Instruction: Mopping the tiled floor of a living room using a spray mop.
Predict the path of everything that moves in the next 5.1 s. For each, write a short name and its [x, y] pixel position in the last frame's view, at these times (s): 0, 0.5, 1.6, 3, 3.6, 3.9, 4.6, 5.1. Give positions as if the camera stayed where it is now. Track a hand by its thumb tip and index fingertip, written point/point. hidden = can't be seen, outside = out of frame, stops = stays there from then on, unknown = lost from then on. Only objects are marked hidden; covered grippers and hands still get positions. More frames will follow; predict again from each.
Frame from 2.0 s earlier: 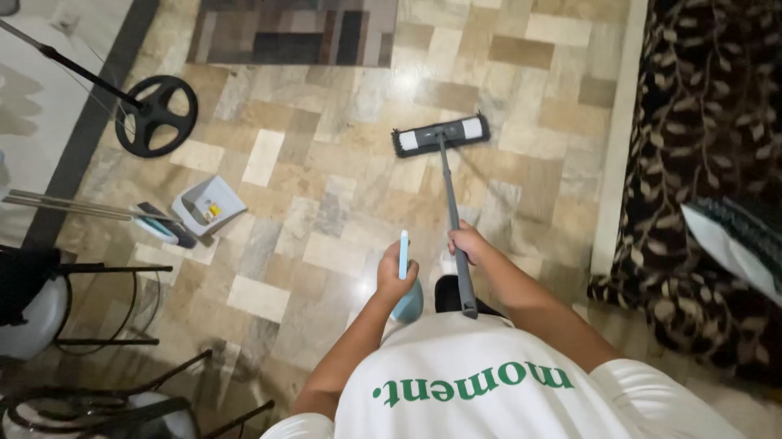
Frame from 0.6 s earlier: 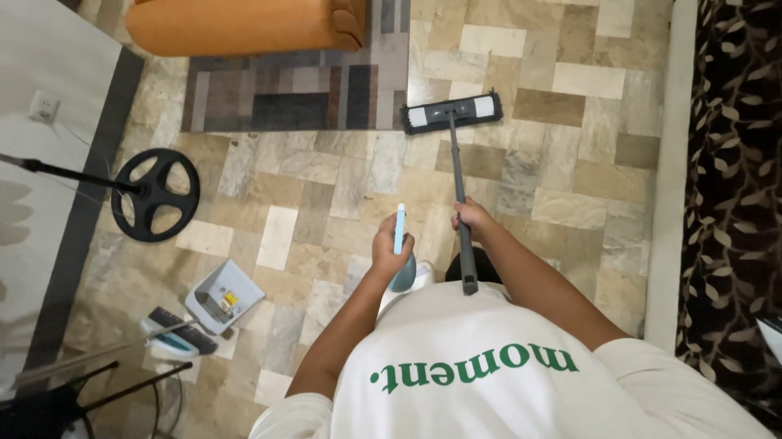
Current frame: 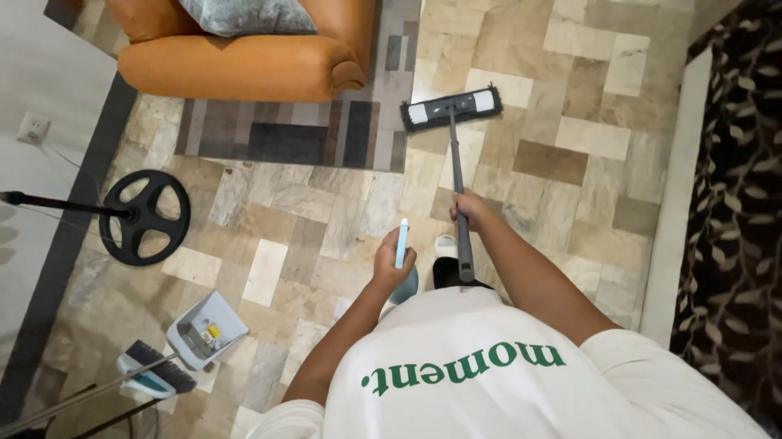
gray flat mop: [455, 144] [459, 88] [447, 205] [467, 112] [456, 38] outside outside outside
light blue spray bottle: [403, 268] [417, 221] [385, 328] [429, 210] [405, 121] [396, 78] outside outside
left hand: [411, 251]/[407, 228] [423, 203]/[415, 182] [397, 314]/[393, 288] [438, 193]/[432, 169] [415, 109]/[408, 87] [406, 64]/[401, 44] outside outside
right hand: [453, 194]/[455, 190] [463, 130]/[466, 129] [454, 273]/[458, 266] [471, 179]/[469, 180] [456, 96]/[457, 98] [453, 46]/[455, 50] outside outside

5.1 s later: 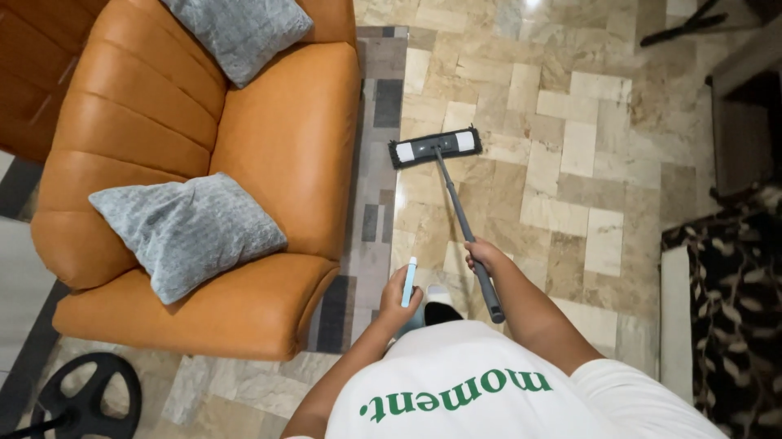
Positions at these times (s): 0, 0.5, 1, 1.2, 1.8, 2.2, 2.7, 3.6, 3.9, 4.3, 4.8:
gray flat mop: [450, 185] [437, 261] [451, 336] [457, 384] outside outside outside outside outside outside outside
light blue spray bottle: [411, 302] [369, 395] outside outside outside outside outside outside outside outside outside
left hand: [418, 290]/[414, 267] [381, 384]/[375, 355] outside/[389, 436] outside outside outside outside outside outside outside outside
right hand: [466, 244]/[469, 240] [443, 334]/[448, 326] [464, 414]/[468, 402] outside outside outside outside outside outside outside outside

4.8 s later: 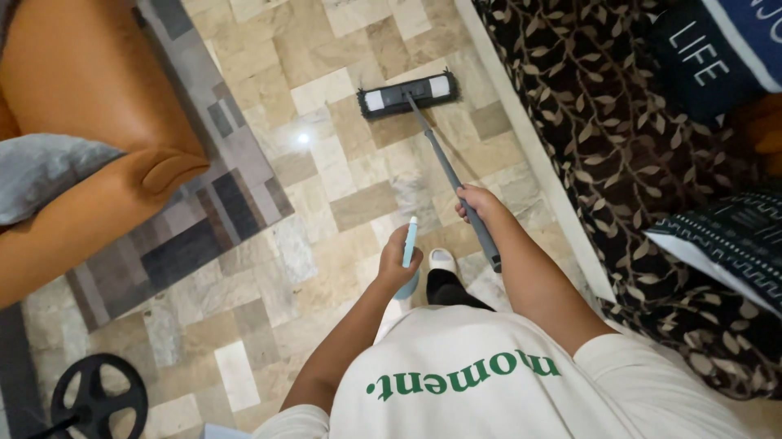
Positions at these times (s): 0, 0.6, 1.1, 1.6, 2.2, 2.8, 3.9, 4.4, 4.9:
gray flat mop: [429, 133] [445, 125] [457, 176] [502, 249] [550, 345] [547, 324] [505, 168] [512, 100] [511, 70]
light blue spray bottle: [407, 263] [417, 268] [398, 315] [409, 348] [488, 430] [488, 416] [432, 275] [453, 202] [469, 176]
left hand: [418, 253]/[410, 225] [434, 254]/[430, 245] [413, 307]/[410, 294] [428, 341]/[429, 319] [512, 425]/[514, 399] [508, 409]/[503, 376] [449, 264]/[448, 239] [468, 189]/[461, 165] [484, 163]/[477, 138]
right hand: [458, 188]/[458, 186] [474, 186]/[478, 182] [475, 243]/[480, 238] [514, 343]/[520, 334] outside [563, 416]/[568, 398] [513, 238]/[521, 231] [520, 166]/[526, 161] [524, 138]/[531, 133]

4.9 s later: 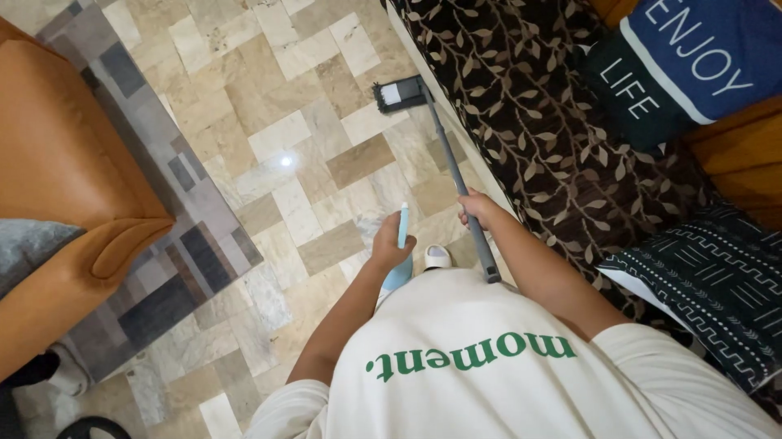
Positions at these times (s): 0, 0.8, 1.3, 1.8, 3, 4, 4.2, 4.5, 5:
gray flat mop: [440, 130] [451, 228] [481, 296] [518, 380] [460, 324] [312, 180] [291, 161] [271, 136] [284, 145]
light blue spray bottle: [398, 252] [387, 349] [413, 399] outside [400, 390] [324, 310] [316, 289] [307, 273] [312, 283]
left hand: [411, 239]/[403, 213] [402, 340]/[401, 308] [429, 395]/[437, 366] outside/[477, 419] [416, 386]/[419, 355] [328, 297]/[314, 277] [320, 273]/[303, 257] [309, 256]/[289, 243] [313, 266]/[294, 253]
right hand: [459, 197]/[468, 187] [467, 303]/[477, 293] [491, 387]/[501, 374] outside outside/[498, 412] [363, 233]/[363, 218] [341, 204]/[339, 192] [312, 173]/[313, 166] [337, 197]/[339, 189]

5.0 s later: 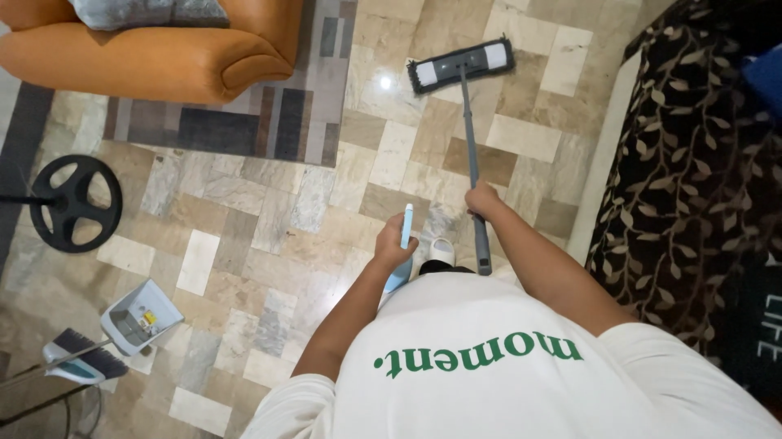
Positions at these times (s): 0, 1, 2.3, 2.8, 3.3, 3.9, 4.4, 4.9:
gray flat mop: [468, 115] [426, 240] [412, 256] [420, 217] [426, 160] [425, 169] [424, 249] [428, 287]
light blue spray bottle: [401, 252] [355, 337] [352, 337] [355, 314] [359, 287] [370, 314] [376, 411] outside
left hand: [415, 240]/[405, 214] [367, 331]/[368, 302] [368, 324]/[367, 305] [369, 300]/[363, 273] [364, 270]/[357, 253] [374, 291]/[364, 275] [377, 387]/[368, 379] [379, 435]/[371, 424]
right hand: [470, 195]/[473, 188] [421, 322]/[432, 311] [409, 328]/[417, 315] [417, 296]/[427, 283] [433, 239]/[443, 222] [445, 246]/[453, 227] [456, 324]/[461, 303] [465, 358]/[467, 340]

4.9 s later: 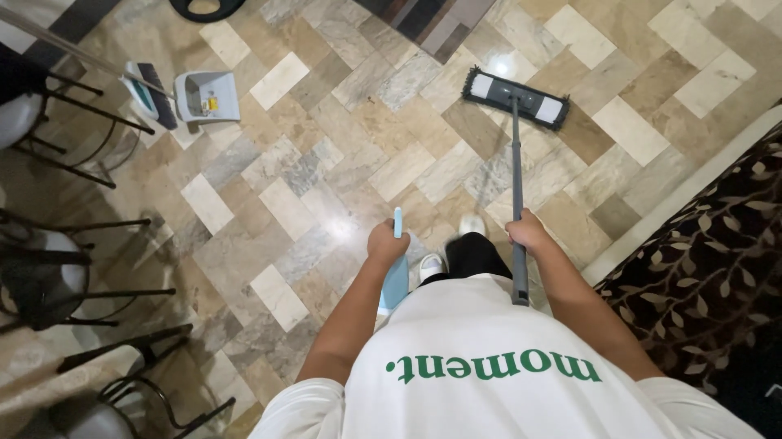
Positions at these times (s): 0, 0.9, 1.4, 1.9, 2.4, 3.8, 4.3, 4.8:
gray flat mop: [517, 145] [544, 164] [534, 185] [472, 177] [422, 128] outside outside [347, 34]
light blue spray bottle: [396, 262] [455, 293] [467, 305] [459, 289] [407, 238] [369, 107] [373, 96] [381, 132]
left hand: [404, 236]/[397, 232] [461, 266]/[451, 262] [467, 280]/[458, 277] [462, 264]/[450, 255] [410, 215]/[389, 203] [365, 86]/[347, 85] [371, 78]/[353, 77] [380, 113]/[363, 105]
right hand: [510, 227]/[516, 220] [564, 246]/[561, 239] [569, 269]/[569, 250] [518, 253]/[517, 228] [466, 199]/[468, 184] [382, 32]/[378, 24] [376, 35]/[373, 26] [412, 87]/[409, 73]

